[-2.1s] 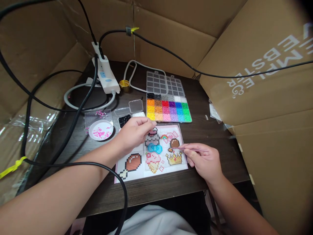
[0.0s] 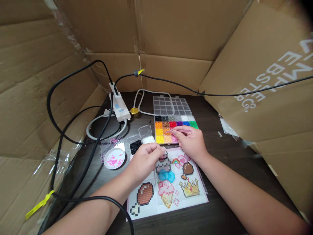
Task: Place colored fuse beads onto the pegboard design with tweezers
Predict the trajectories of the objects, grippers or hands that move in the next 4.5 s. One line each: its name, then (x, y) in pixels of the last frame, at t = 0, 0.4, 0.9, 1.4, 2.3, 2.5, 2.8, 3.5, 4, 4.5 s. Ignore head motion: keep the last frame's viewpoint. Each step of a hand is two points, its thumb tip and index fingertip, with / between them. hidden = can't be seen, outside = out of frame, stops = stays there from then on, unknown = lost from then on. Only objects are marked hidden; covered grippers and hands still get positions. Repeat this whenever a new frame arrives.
pink tweezers: (179, 131) (178, 132) (179, 131) (179, 131) (213, 171) (209, 177) (210, 178) (211, 178) (199, 131) (178, 132)
right hand: (171, 130)/(172, 130) (171, 130)/(171, 131) (171, 130)/(171, 131) (171, 130)/(171, 131) (205, 169)/(204, 168) (202, 175)/(200, 173) (202, 177)/(200, 175) (202, 177)/(199, 175) (190, 131)/(188, 130) (171, 130)/(170, 131)

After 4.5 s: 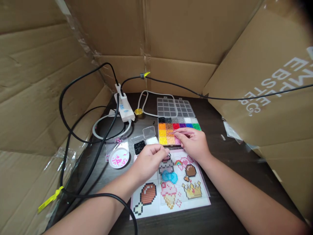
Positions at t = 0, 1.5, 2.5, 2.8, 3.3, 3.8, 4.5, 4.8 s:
pink tweezers: (182, 133) (191, 131) (213, 179) (213, 178) (212, 178) (212, 178) (215, 174) (209, 167)
right hand: (175, 132)/(174, 132) (183, 129)/(182, 130) (205, 177)/(202, 176) (204, 177)/(201, 175) (204, 177)/(200, 176) (204, 177)/(200, 175) (206, 171)/(203, 170) (198, 165)/(195, 163)

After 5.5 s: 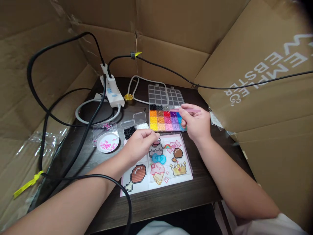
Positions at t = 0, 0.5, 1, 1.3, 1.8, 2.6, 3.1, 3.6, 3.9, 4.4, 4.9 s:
pink tweezers: (185, 109) (175, 118) (175, 119) (174, 119) (175, 119) (174, 120) (189, 119) (200, 156) (197, 159) stops
right hand: (178, 109)/(180, 108) (169, 116)/(168, 117) (168, 117)/(167, 118) (167, 118)/(167, 119) (167, 117)/(167, 119) (166, 117)/(167, 119) (180, 116)/(179, 118) (193, 155)/(190, 155) (189, 158)/(187, 157) stops

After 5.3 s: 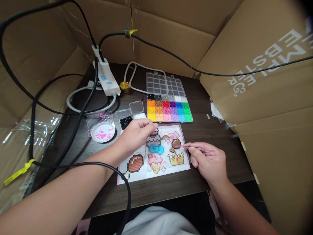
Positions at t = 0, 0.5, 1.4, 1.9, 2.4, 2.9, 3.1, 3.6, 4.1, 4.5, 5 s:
pink tweezers: (196, 148) (178, 106) (173, 109) (176, 109) (199, 140) (193, 148) (192, 148) (193, 149) (193, 149) (196, 146) (210, 138)
right hand: (188, 146)/(187, 146) (171, 105)/(170, 107) (166, 108)/(166, 110) (168, 107)/(168, 110) (191, 138)/(190, 139) (187, 147)/(183, 147) (185, 148)/(182, 147) (185, 147)/(182, 147) (186, 148)/(182, 147) (189, 146)/(188, 145) (210, 133)/(209, 129)

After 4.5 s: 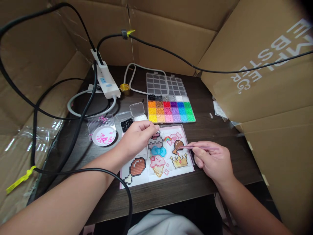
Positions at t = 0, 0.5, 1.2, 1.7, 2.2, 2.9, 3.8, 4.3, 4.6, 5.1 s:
pink tweezers: (200, 148) (214, 138) (213, 137) (208, 126) (209, 123) (212, 118) (210, 116) (210, 114) (211, 110) (208, 125)
left hand: (162, 128)/(149, 137) (161, 125)/(147, 134) (152, 128)/(135, 140) (175, 167)/(154, 177) outside/(198, 228) (197, 205)/(209, 187) (200, 204)/(211, 188) (198, 205)/(210, 188) (197, 202)/(211, 189) (219, 194)/(219, 154)
right hand: (192, 147)/(191, 146) (214, 133)/(213, 129) (216, 128)/(218, 128) (209, 114)/(211, 120) (211, 114)/(212, 115) (210, 109)/(212, 111) (209, 106)/(211, 110) (206, 104)/(208, 106) (210, 102)/(209, 105) (219, 100)/(226, 114)

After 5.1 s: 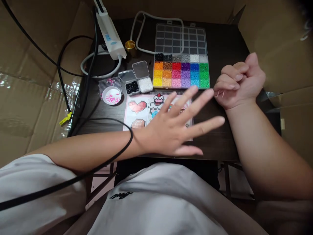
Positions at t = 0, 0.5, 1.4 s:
left hand: (204, 156)/(220, 121) (179, 97)/(172, 48) (148, 75)/(144, 22)
right hand: (250, 56)/(251, 73) (256, 56)/(256, 71) (278, 46)/(253, 82)

